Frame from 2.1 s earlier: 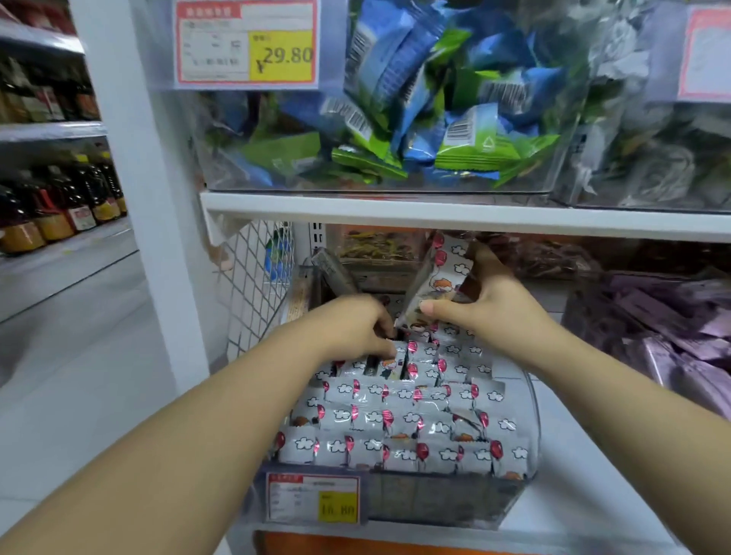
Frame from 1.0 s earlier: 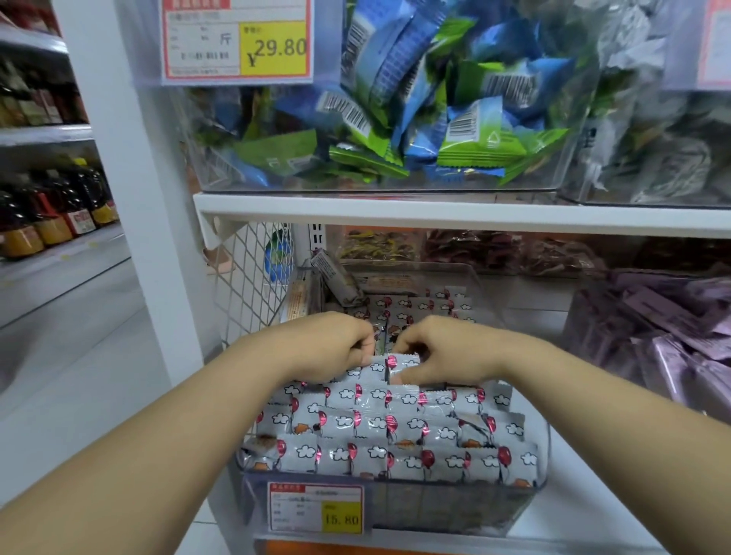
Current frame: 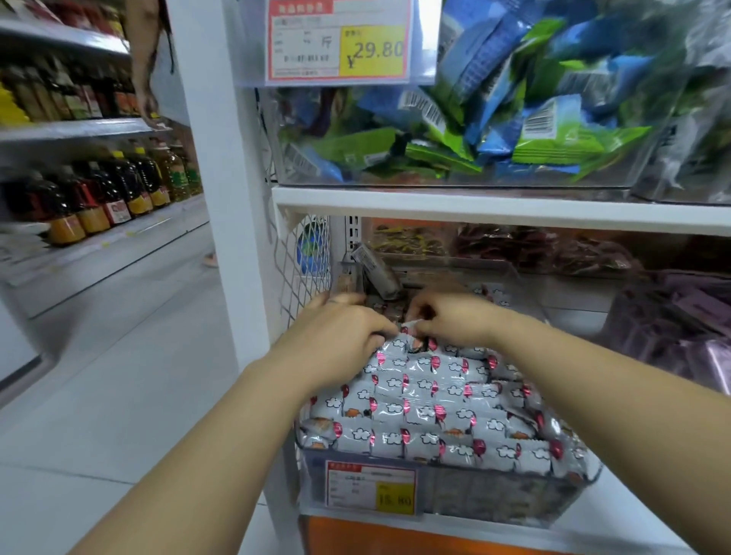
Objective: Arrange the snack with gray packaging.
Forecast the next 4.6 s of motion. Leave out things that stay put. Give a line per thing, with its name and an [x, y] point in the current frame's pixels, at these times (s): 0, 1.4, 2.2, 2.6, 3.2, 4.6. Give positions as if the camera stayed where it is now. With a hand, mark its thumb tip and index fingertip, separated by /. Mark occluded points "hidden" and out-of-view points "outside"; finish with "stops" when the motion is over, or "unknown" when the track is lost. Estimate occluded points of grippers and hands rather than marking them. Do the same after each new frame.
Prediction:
gray snack packet: [346, 283] [357, 314] [332, 315] [331, 328] [358, 322] [242, 370]
left hand: [388, 328]/[407, 321] [359, 322]/[376, 281] [295, 306]/[320, 289] [279, 290]/[309, 276] [296, 307]/[331, 297] [258, 337]/[261, 307]
right hand: [405, 326]/[405, 324] [347, 320]/[341, 283] [320, 331]/[324, 278] [319, 340]/[318, 295] [344, 309]/[359, 252] [337, 316]/[343, 279]

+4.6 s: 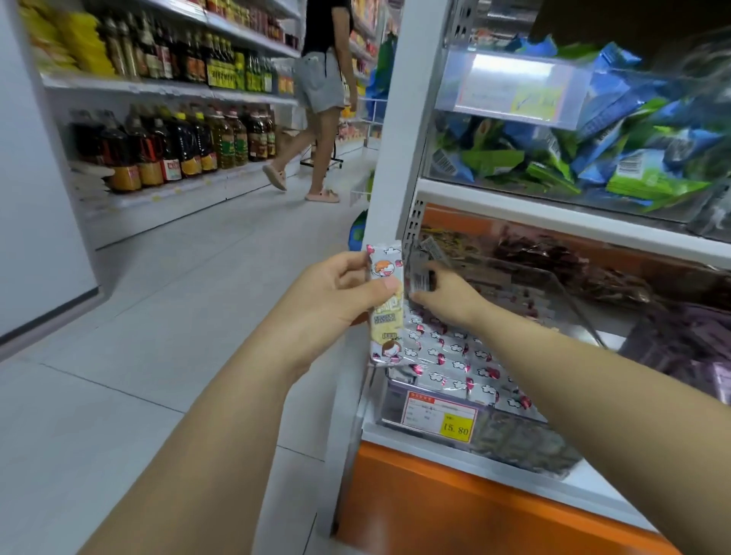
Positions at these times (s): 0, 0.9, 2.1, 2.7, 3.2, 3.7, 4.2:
gray snack packet: [386, 303] [438, 319] [490, 288] [477, 311] stops
gray snack packet: [419, 276] [490, 316] [503, 303] [499, 315] stops
gray snack packet: [436, 252] [436, 252] [436, 252] [436, 252] [442, 257] [445, 251] [452, 284]
left hand: [395, 284]/[398, 263] [462, 304]/[437, 266] [498, 287]/[482, 263] [478, 302]/[468, 295] [472, 281]/[464, 278] [463, 262]/[466, 266] [471, 286]/[463, 249]
right hand: [412, 290]/[416, 261] [506, 308]/[504, 302] [500, 296]/[498, 273] [544, 305]/[536, 292] [552, 302]/[544, 295] stops

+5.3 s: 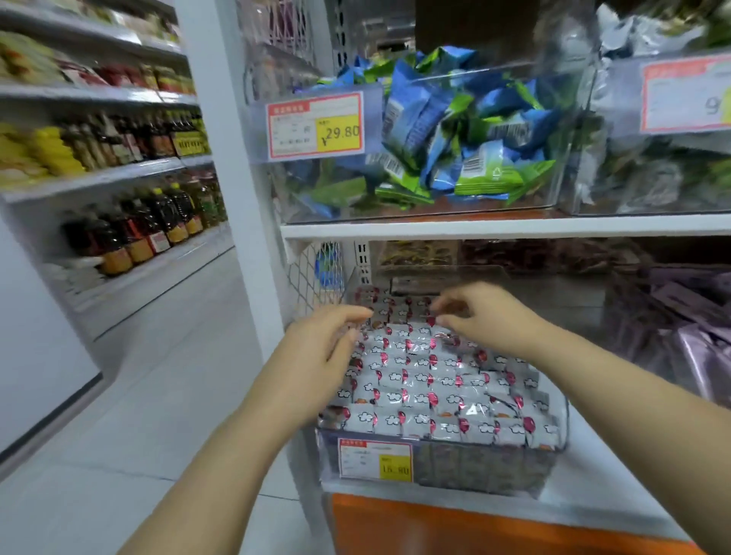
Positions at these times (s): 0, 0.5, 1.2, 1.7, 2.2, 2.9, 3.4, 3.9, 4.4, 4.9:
gray snack packet: hidden hidden [341, 323] [342, 310] [331, 302] [322, 330] [315, 336] hidden hidden hidden
gray snack packet: [420, 285] hidden hidden hidden hidden hidden [415, 284] [419, 287] [400, 321] [411, 346]
left hand: [360, 325]/[380, 301] [276, 331]/[300, 317] [275, 329]/[301, 321] [274, 325]/[304, 321] [275, 330]/[303, 323] [271, 329]/[303, 323] [272, 325]/[306, 320] [333, 333]/[356, 325] [358, 320]/[358, 292] [395, 378]/[395, 331]
right hand: [434, 316]/[428, 309] [356, 315]/[349, 313] [358, 327]/[356, 325] [372, 281]/[373, 287] [372, 274]/[381, 281] [353, 323]/[355, 325] [418, 275]/[411, 266] [423, 299]/[420, 280] [421, 320]/[400, 298] [416, 360]/[424, 293]

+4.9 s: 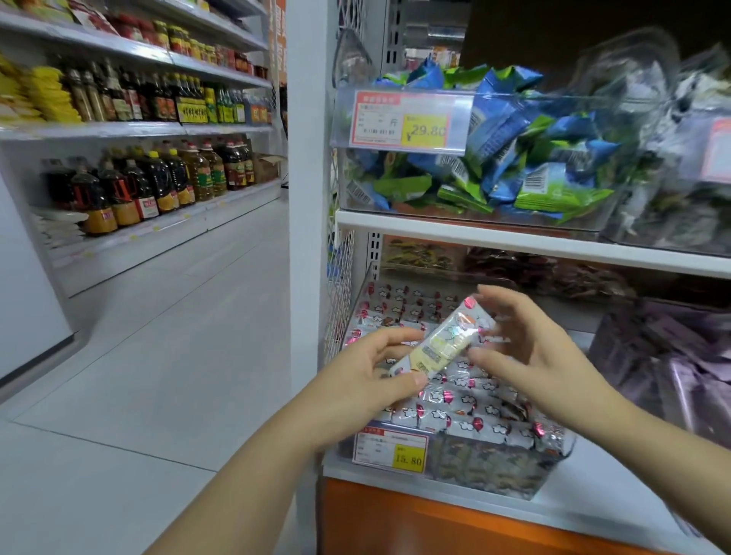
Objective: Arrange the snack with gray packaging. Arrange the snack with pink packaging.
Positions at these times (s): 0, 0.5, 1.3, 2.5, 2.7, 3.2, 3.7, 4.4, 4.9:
gray snack packet: [442, 343] [428, 286] [455, 328] hidden hidden hidden hidden hidden hidden
clear bin of pink snacks: [672, 372] [672, 372] [672, 372] outside outside outside [729, 432] [667, 419] [667, 419]
pink snack packet: hidden hidden hidden hidden hidden [616, 437] [598, 423] [620, 405] [679, 331]
pink snack packet: hidden hidden hidden hidden hidden hidden [681, 451] [661, 437] [642, 431]
left hand: [429, 372]/[433, 328] [376, 347]/[395, 328] [401, 348]/[418, 329] [570, 369]/[550, 342] [582, 375]/[565, 344] [595, 368]/[589, 342] [647, 400]/[609, 379] [634, 398]/[650, 379] [671, 359]/[686, 330]
right hand: [456, 356]/[462, 295] [431, 286]/[444, 253] [474, 329]/[460, 321] [693, 407]/[698, 365] [697, 407]/[696, 358] [617, 377]/[587, 384] [715, 419]/[687, 383] outside/[730, 405] outside

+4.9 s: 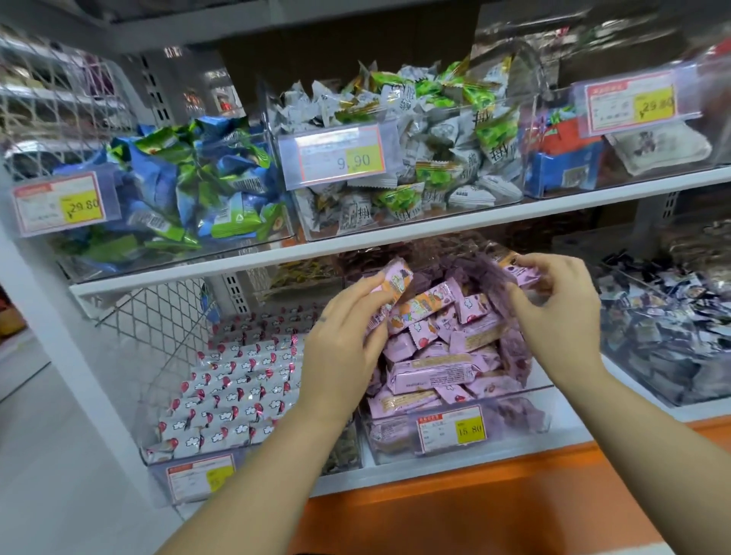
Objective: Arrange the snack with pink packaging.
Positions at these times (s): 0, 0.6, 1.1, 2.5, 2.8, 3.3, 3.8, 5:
pink snack packet: [386, 293] [430, 270] [479, 293] hidden hidden hidden hidden hidden
pink snack packet: [517, 275] [502, 288] [524, 316] [523, 304] stops
pink snack packet: [432, 373] [432, 373] [432, 373] [432, 373] [432, 373] [428, 373] [417, 364] [342, 293]
left hand: [381, 318]/[388, 290] [421, 292]/[428, 269] [481, 306]/[483, 279] [384, 338]/[391, 323] [367, 363]/[372, 343] [381, 372]/[387, 355] [393, 374]/[394, 350] [346, 302]/[340, 284]
right hand: [513, 284]/[515, 260] [495, 264]/[485, 245] [509, 328]/[507, 292] [465, 352]/[454, 331] [439, 369]/[430, 346] [432, 379]/[434, 351] [437, 367]/[428, 352] [439, 340]/[433, 330]

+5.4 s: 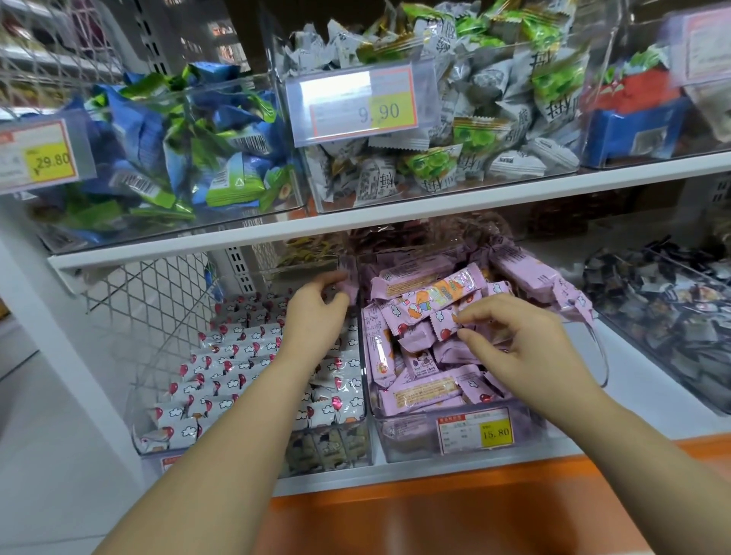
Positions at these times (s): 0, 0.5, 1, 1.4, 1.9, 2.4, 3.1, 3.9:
pink snack packet: [346, 278] [370, 254] [381, 264] stops
pink snack packet: [428, 391] [428, 391] [428, 391] [429, 392] [439, 388] [438, 376] [457, 363] [487, 372]
pink snack packet: [476, 389] [476, 389] [476, 389] [476, 389] [512, 383] [509, 383] [505, 375] [514, 365]
left hand: [342, 286]/[349, 268] [362, 271]/[369, 257] [347, 274]/[365, 250] [419, 374]/[430, 364] [412, 393]/[399, 379] [434, 368]/[429, 344] [464, 327]/[442, 338] [493, 365]/[485, 363]
right hand: [460, 333]/[455, 323] [463, 332]/[457, 322] [467, 331]/[461, 321] [460, 408]/[443, 387] [490, 387]/[491, 384] [514, 366]/[484, 355] [481, 383]/[512, 369] [502, 350]/[523, 360]

